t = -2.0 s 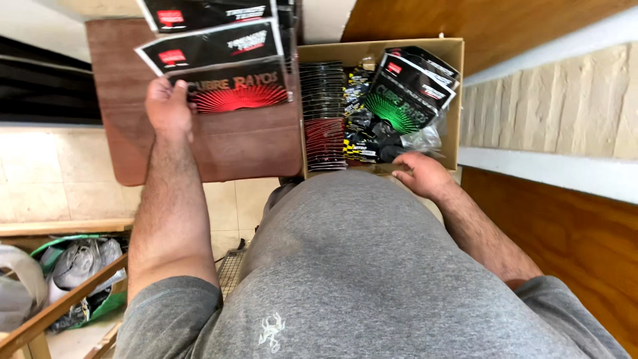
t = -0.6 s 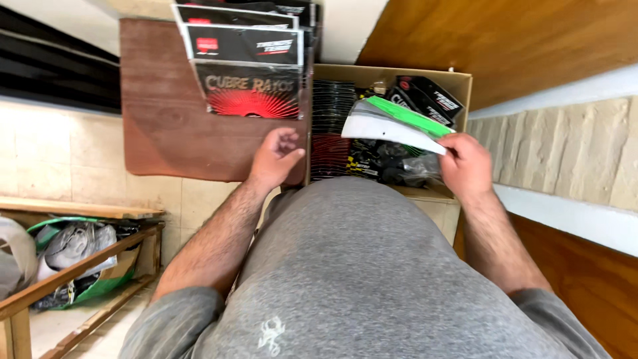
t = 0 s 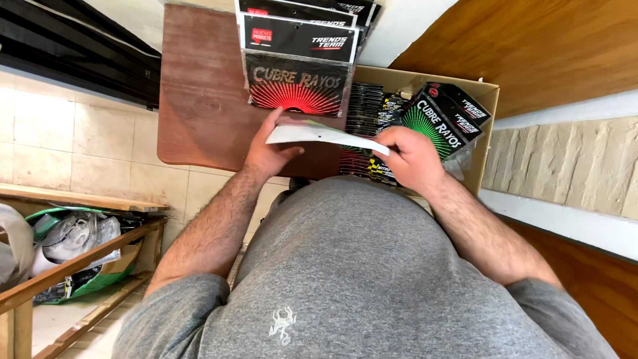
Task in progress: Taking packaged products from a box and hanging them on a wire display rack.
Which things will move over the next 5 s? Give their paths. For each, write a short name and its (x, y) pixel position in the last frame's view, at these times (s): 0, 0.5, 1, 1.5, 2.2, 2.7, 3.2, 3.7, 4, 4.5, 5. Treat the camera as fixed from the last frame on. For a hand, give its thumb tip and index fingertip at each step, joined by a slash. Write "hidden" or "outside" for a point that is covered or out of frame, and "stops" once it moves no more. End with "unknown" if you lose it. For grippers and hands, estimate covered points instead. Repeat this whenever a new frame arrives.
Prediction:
green spoke cover pack with white border: (325, 134) (301, 114) (292, 92) (301, 69) (294, 45) stops
green spoke cover pack with white lettering: (439, 124) (439, 124) (439, 124) (450, 124) (462, 135) (406, 146) (304, 125) (289, 87) (293, 87) (295, 76) (295, 76)
pink Cubre Rayos spoke cover pack: (464, 103) (464, 103) (464, 103) (464, 103) (464, 103) (464, 103) (464, 103) (464, 103) (464, 103) (450, 117) (474, 124)
left hand: (306, 154)/(282, 112) (271, 119)/(242, 83) (258, 90)/(240, 81) (320, 126)/(310, 109) (363, 157)/(353, 139) (359, 146)/(343, 108) (264, 123)/(261, 123) (256, 112)/(239, 103) (302, 139)/(297, 118) (325, 152)/(317, 140) (368, 172)/(361, 158)
right hand: (376, 149)/(378, 148) (351, 130)/(355, 132) (390, 136)/(392, 125) (458, 152)/(477, 143) (484, 152)/(483, 155) (459, 171)/(463, 178) (369, 131)/(368, 128) (387, 189)/(389, 185) (432, 180)/(437, 175) (463, 130)/(471, 128) (478, 152)/(477, 155)

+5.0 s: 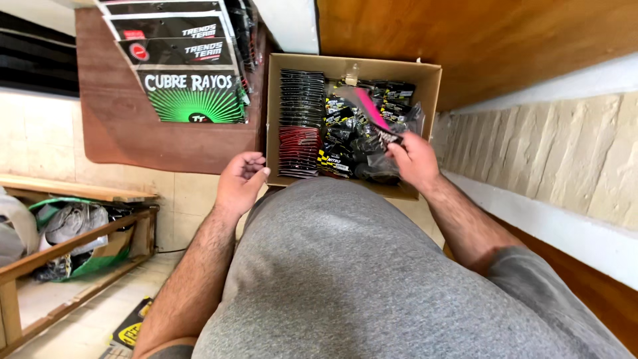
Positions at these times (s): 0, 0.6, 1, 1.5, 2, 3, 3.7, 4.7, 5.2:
pink Cubre Rayos spoke cover pack: (373, 115) (287, 156) (205, 137) (163, 117) (163, 117) (206, 99) (251, 327) outside (246, 358)
left hand: (266, 169)/(258, 154) (248, 166)/(240, 152) (181, 148)/(172, 144) (173, 188)/(165, 179) (167, 217)/(163, 207) (219, 345)/(214, 343) outside outside outside
right hand: (390, 144)/(391, 148) (338, 147)/(331, 144) (251, 127)/(246, 123) (257, 164)/(254, 146) (207, 189)/(198, 153) (213, 83)/(216, 73) (239, 322)/(236, 321) outside (216, 355)/(213, 354)

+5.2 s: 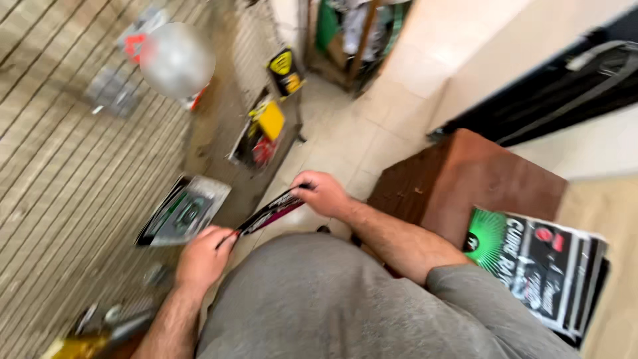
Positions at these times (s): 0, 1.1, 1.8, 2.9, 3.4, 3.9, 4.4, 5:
green spoke cover pack with white lettering: (513, 254) (513, 254) (513, 254) (513, 254) (507, 257) (503, 249) (403, 235) (271, 216)
pink Cubre Rayos spoke cover pack: (269, 213) (247, 198) (240, 193) (183, 163) stops
left hand: (233, 238)/(234, 235) (207, 225)/(208, 227) (189, 216)/(193, 216) (250, 201)/(249, 191) (324, 210)/(327, 207) (309, 208)/(313, 206) (289, 214)/(290, 194) (214, 231)/(219, 225)
right hand: (292, 195)/(293, 191) (261, 169)/(260, 165) (245, 157)/(244, 151) (377, 230)/(378, 228) (537, 300)/(571, 314) (541, 291)/(540, 293) (426, 237)/(432, 238) (268, 196)/(272, 192)

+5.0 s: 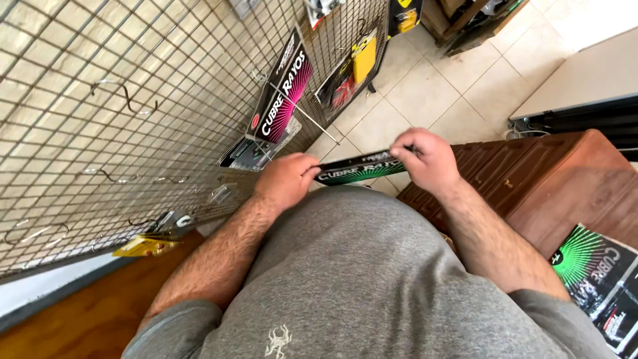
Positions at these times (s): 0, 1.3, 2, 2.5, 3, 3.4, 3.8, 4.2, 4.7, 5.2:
green spoke cover pack with white lettering: (359, 169) (340, 150) (345, 140) (349, 134) (344, 138) (344, 137) (324, 130) (289, 103) (282, 104) (286, 79)
left hand: (319, 173)/(322, 168) (301, 157)/(302, 155) (311, 153)/(313, 153) (314, 154)/(314, 158) (309, 151)/(308, 151) (303, 151)/(301, 152) (281, 135)/(278, 135) (229, 114)/(235, 117) (253, 128)/(248, 119) (426, 183)/(427, 180)
right hand: (388, 153)/(392, 150) (363, 116)/(362, 111) (357, 106)/(358, 102) (351, 108)/(352, 106) (353, 104)/(354, 101) (363, 108)/(363, 105) (337, 90)/(337, 87) (300, 51)/(299, 50) (419, 183)/(420, 182) (579, 312)/(590, 317)

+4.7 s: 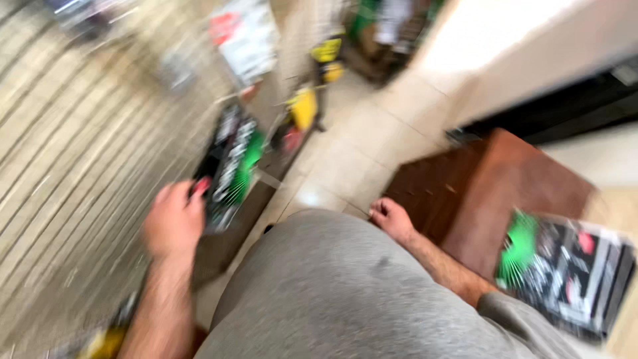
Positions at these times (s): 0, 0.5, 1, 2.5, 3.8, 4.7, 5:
green spoke cover pack with white border: (553, 264) (553, 264) (563, 269) (294, 194) (229, 177) (235, 166) (234, 156)
green spoke cover pack with white lettering: (229, 165) (228, 139) stops
left hand: (200, 195)/(193, 187) (365, 212)/(365, 209) (379, 219)/(380, 219) (258, 222)/(254, 226) (181, 186)/(182, 200) (226, 170)/(217, 159) (355, 200)/(355, 192)
right hand: (371, 208)/(372, 207) (535, 294)/(545, 296) (577, 308)/(589, 316) (318, 175)/(318, 172) (291, 153)/(293, 152) (496, 264)/(497, 264) (579, 319)/(599, 335)

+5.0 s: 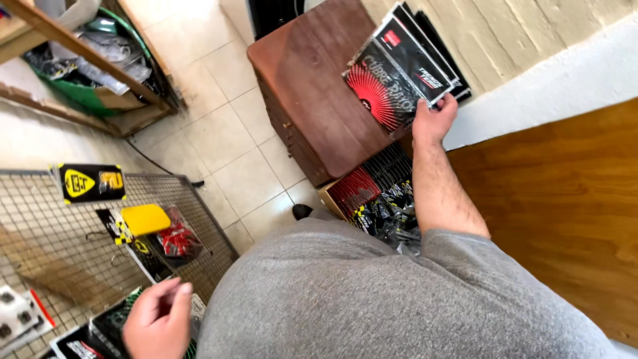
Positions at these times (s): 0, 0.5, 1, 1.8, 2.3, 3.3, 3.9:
red Cubre Rayos spoke cover pack: (395, 78) (394, 78) (359, 104) (209, 281) (192, 314) outside (129, 350)
left hand: (182, 283)/(175, 278) (231, 242)/(227, 237) (228, 239)/(207, 215) (176, 351)/(175, 352) outside outside outside
right hand: (420, 99)/(440, 92) (429, 99)/(429, 103) (416, 98)/(425, 98) (203, 235)/(201, 232) (171, 274)/(171, 272) (133, 298)/(132, 293) (311, 205)/(311, 202)

